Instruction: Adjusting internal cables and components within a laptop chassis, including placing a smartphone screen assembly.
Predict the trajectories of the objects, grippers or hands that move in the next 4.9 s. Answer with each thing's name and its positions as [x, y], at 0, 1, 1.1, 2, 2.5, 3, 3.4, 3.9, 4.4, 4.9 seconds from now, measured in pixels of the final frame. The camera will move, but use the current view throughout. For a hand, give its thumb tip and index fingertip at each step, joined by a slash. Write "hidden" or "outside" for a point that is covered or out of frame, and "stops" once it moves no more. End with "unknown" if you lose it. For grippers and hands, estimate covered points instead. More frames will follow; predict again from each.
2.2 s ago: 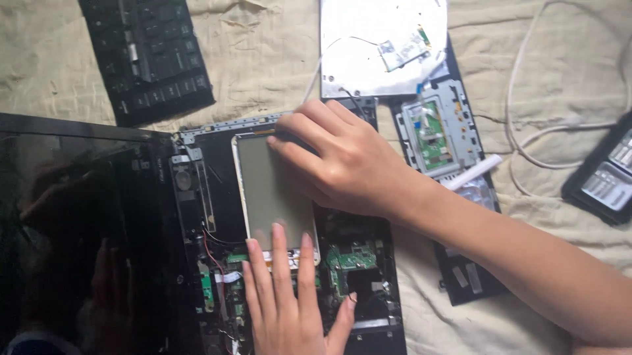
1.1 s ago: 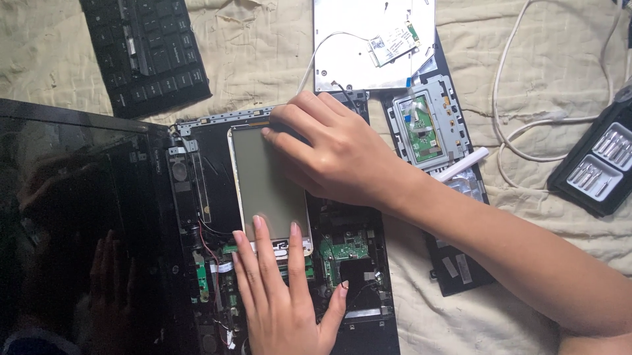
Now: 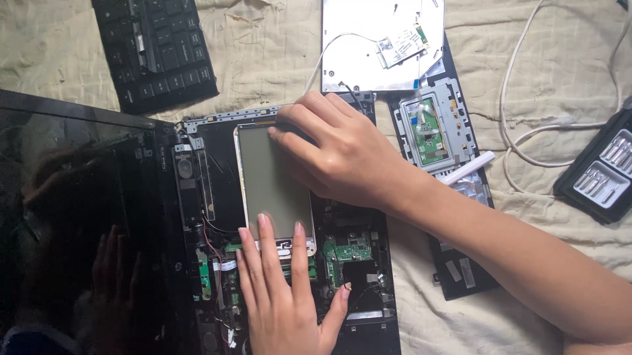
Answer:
smartphone screen assembly with white frame: [275, 190] [275, 192] [275, 192] [275, 192] [275, 191] [277, 199] [276, 202] [276, 207] [275, 211] [278, 214]
left hand: [346, 288]/[299, 229] [347, 288]/[299, 230] [346, 288]/[299, 231] [348, 288]/[299, 230] [345, 284]/[320, 227] [338, 284]/[318, 234] [331, 287]/[314, 236] [301, 242]/[266, 210] [302, 241]/[271, 207] [323, 254]/[272, 206]
right hand: [289, 152]/[277, 133] [287, 156]/[273, 135] [287, 156]/[273, 135] [290, 154]/[275, 134] [291, 155]/[273, 135] [290, 162]/[268, 132] [287, 174]/[271, 142] [284, 177]/[275, 132] [286, 179]/[276, 143] [290, 186]/[279, 148]

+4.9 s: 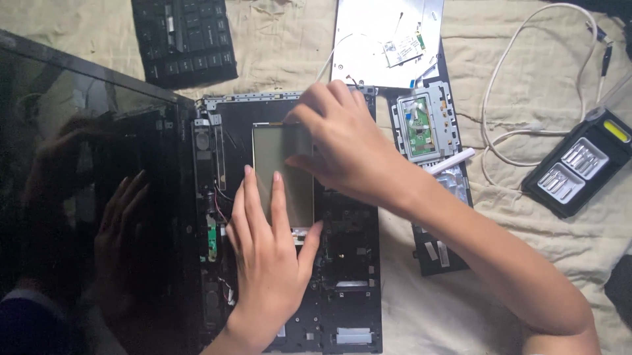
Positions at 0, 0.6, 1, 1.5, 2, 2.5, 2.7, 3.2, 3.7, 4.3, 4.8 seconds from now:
left hand: [320, 225]/[278, 176] [313, 231]/[280, 176] [303, 239]/[281, 177] [306, 238]/[282, 177] stops
right hand: [296, 159]/[290, 123] [308, 189]/[285, 136] [313, 230]/[302, 190] [313, 225]/[297, 182] [313, 226]/[297, 183] [312, 225]/[290, 180] stops

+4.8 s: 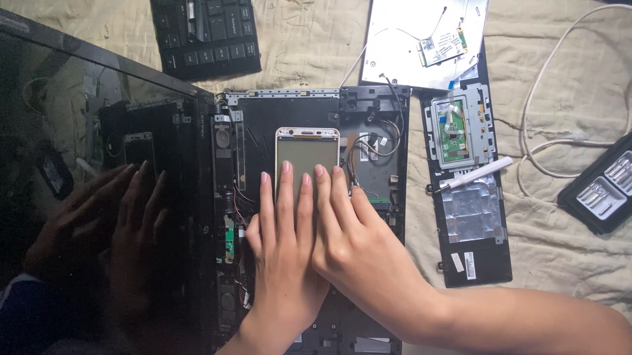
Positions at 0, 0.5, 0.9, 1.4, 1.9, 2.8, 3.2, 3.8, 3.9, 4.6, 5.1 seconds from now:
smartphone screen assembly with white frame: [306, 189] [307, 191] [306, 190] [313, 190] [307, 197] [312, 200] [309, 202] stops
left hand: [331, 240]/[308, 179] [334, 243]/[308, 179] [329, 237]/[325, 182] [329, 244]/[341, 185] [340, 249]/[331, 194] [333, 251]/[327, 202] [357, 270]/[324, 200] [352, 266]/[324, 200] stops
right hand: [341, 227]/[321, 181] [342, 229]/[320, 182] [354, 223]/[366, 219] [517, 184]/[508, 158] [497, 187]/[501, 178] [330, 125]/[358, 145] [334, 144]/[316, 114] [345, 137]/[304, 99] [341, 142]/[312, 104] [337, 130]/[314, 105] [327, 138]/[316, 112]

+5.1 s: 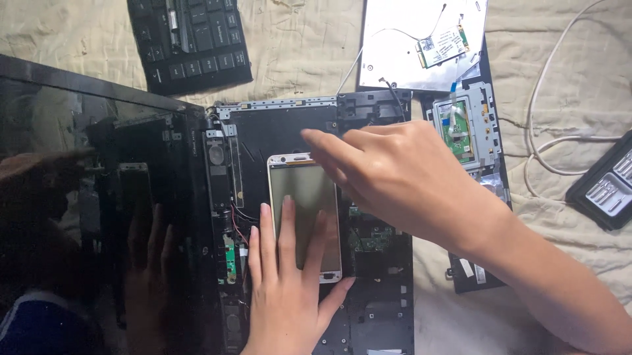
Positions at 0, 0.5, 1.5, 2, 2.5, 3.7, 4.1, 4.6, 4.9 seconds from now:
right hand: [324, 157]/[311, 131] [325, 153]/[316, 132] [331, 158]/[315, 138] [338, 165]/[310, 134] [340, 163]/[299, 126] [337, 171]/[302, 137] [341, 175]/[301, 138] stops

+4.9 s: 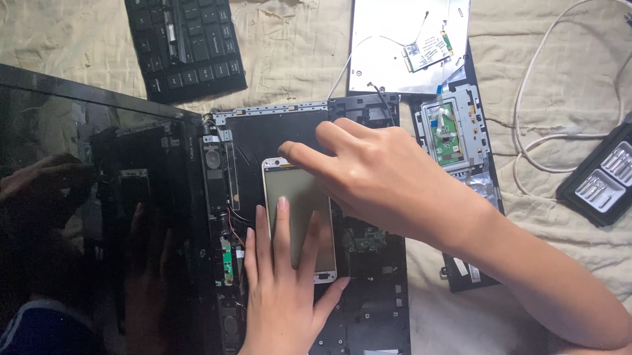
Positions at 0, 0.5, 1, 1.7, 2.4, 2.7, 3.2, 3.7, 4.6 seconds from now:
right hand: [330, 177]/[291, 143] [329, 175]/[287, 141] [334, 175]/[282, 145] [323, 156]/[310, 140] [328, 168]/[289, 134] [331, 168]/[281, 130] [340, 174]/[279, 140] [324, 157]/[323, 150] [334, 166]/[296, 139]

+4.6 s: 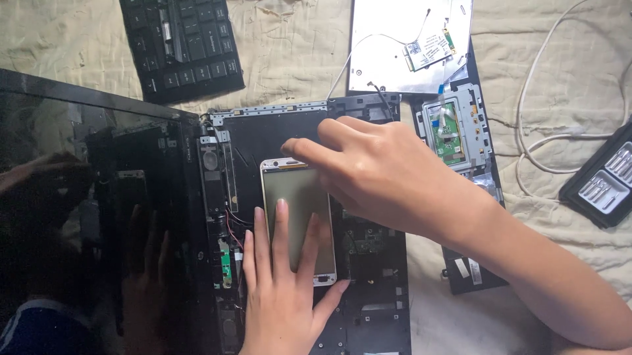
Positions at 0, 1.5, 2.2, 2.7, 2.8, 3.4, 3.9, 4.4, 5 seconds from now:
right hand: [333, 167]/[295, 140] [332, 165]/[283, 120] [341, 172]/[278, 124] [333, 170]/[314, 145] [321, 163]/[310, 142] [324, 168]/[292, 142] [322, 168]/[294, 142] [320, 167]/[297, 144] [321, 169]/[299, 146]

